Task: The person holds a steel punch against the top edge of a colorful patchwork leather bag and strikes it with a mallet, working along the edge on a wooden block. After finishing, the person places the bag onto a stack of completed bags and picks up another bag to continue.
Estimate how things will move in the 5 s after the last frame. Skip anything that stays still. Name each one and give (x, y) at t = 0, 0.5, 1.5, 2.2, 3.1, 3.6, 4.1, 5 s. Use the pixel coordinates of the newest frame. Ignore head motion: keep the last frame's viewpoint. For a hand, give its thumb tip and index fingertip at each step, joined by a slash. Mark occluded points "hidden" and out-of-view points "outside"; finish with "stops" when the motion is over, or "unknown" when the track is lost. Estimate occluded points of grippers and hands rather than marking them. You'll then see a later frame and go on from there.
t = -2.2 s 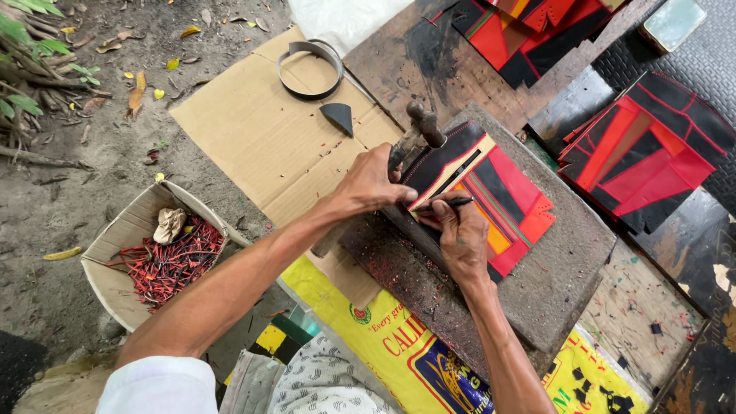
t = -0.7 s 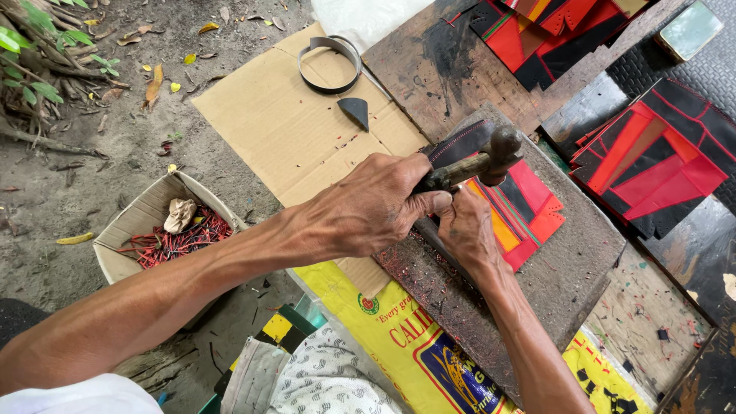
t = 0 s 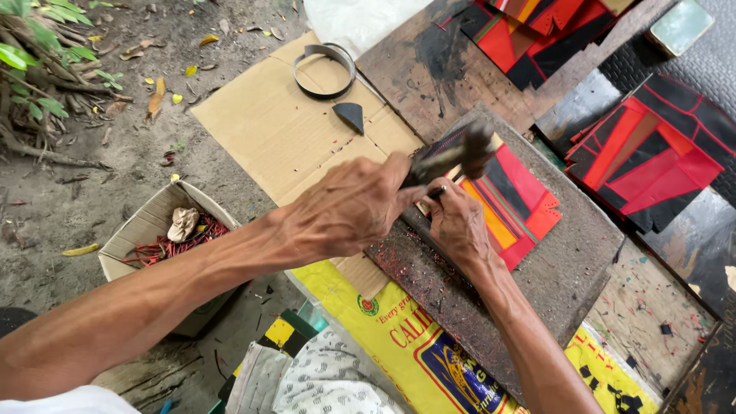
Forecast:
ball-peen hammer with wooden handle: (428, 169) (393, 180) (393, 185) (428, 186) (414, 168) (406, 132) (380, 152) (372, 131)
thin steel punch: (436, 192) (434, 191) (446, 202) (440, 200) (450, 203) (458, 201) (412, 250) (437, 192)
striped patchwork leather bag with cream zipper slot: (499, 202) (499, 202) (499, 202) (499, 202) (499, 202) (475, 185) (458, 182) (466, 182)
left hand: (422, 191)/(395, 182) (383, 203)/(359, 201) (381, 208)/(365, 195) (431, 206)/(396, 198) (405, 193)/(384, 190) (410, 167)/(397, 151) (411, 188)/(378, 158) (386, 148)/(360, 153)
right hand: (429, 196)/(430, 191) (424, 196)/(430, 192) (435, 201)/(439, 203) (430, 202)/(432, 199) (439, 199)/(445, 203) (451, 193)/(445, 202) (400, 244)/(398, 254) (430, 189)/(427, 191)

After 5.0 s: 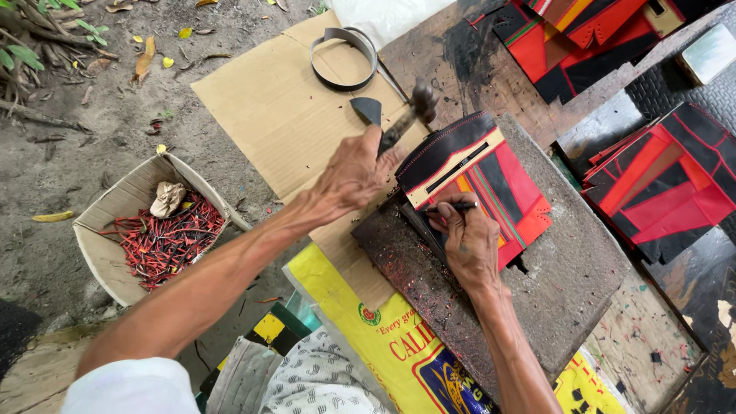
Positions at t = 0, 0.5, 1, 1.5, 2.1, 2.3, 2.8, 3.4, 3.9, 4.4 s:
ball-peen hammer with wooden handle: (392, 135) (408, 160) (441, 207) (443, 206) (495, 198) (448, 205) (417, 202) (441, 204) (438, 226) (349, 147)
thin steel punch: (453, 206) (451, 203) (438, 201) (439, 198) (433, 200) (431, 201) (445, 197) (501, 236) (505, 231) (525, 280)
left hand: (406, 155)/(376, 156) (414, 180)/(376, 171) (442, 207)/(405, 193) (437, 211)/(406, 195) (452, 210)/(419, 191) (429, 207)/(398, 196) (392, 218)/(361, 206) (420, 212)/(405, 210) (412, 236)/(391, 221) (341, 157)/(335, 142)
right hand: (446, 202)/(442, 204) (440, 200)/(437, 203) (432, 200)/(435, 204) (429, 199)/(434, 204) (427, 205)/(434, 198) (424, 203)/(431, 196) (437, 199)/(437, 199) (490, 228)/(485, 229) (509, 225)/(499, 227) (513, 274)/(514, 263)

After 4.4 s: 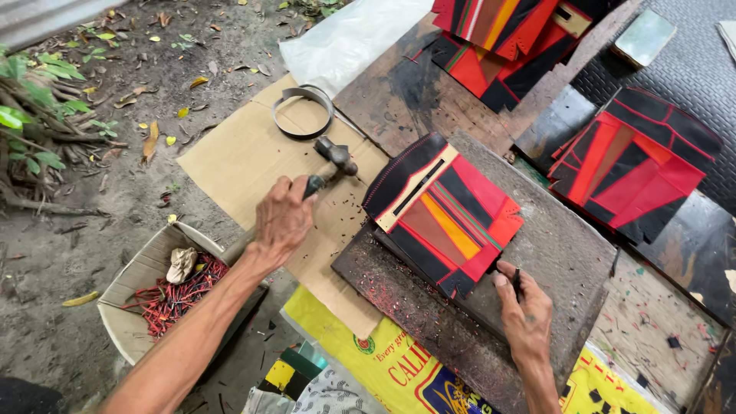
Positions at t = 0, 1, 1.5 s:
ball-peen hammer with wooden handle: (312, 186) (295, 205) (295, 205)
striped patchwork leather bag with cream zipper slot: (445, 216) (454, 207) (457, 191)
left hand: (314, 196)/(307, 184) (378, 186)/(373, 166) (429, 271)/(441, 239)
right hand: (500, 278)/(501, 267) (496, 236)/(501, 238) (497, 212)/(504, 220)

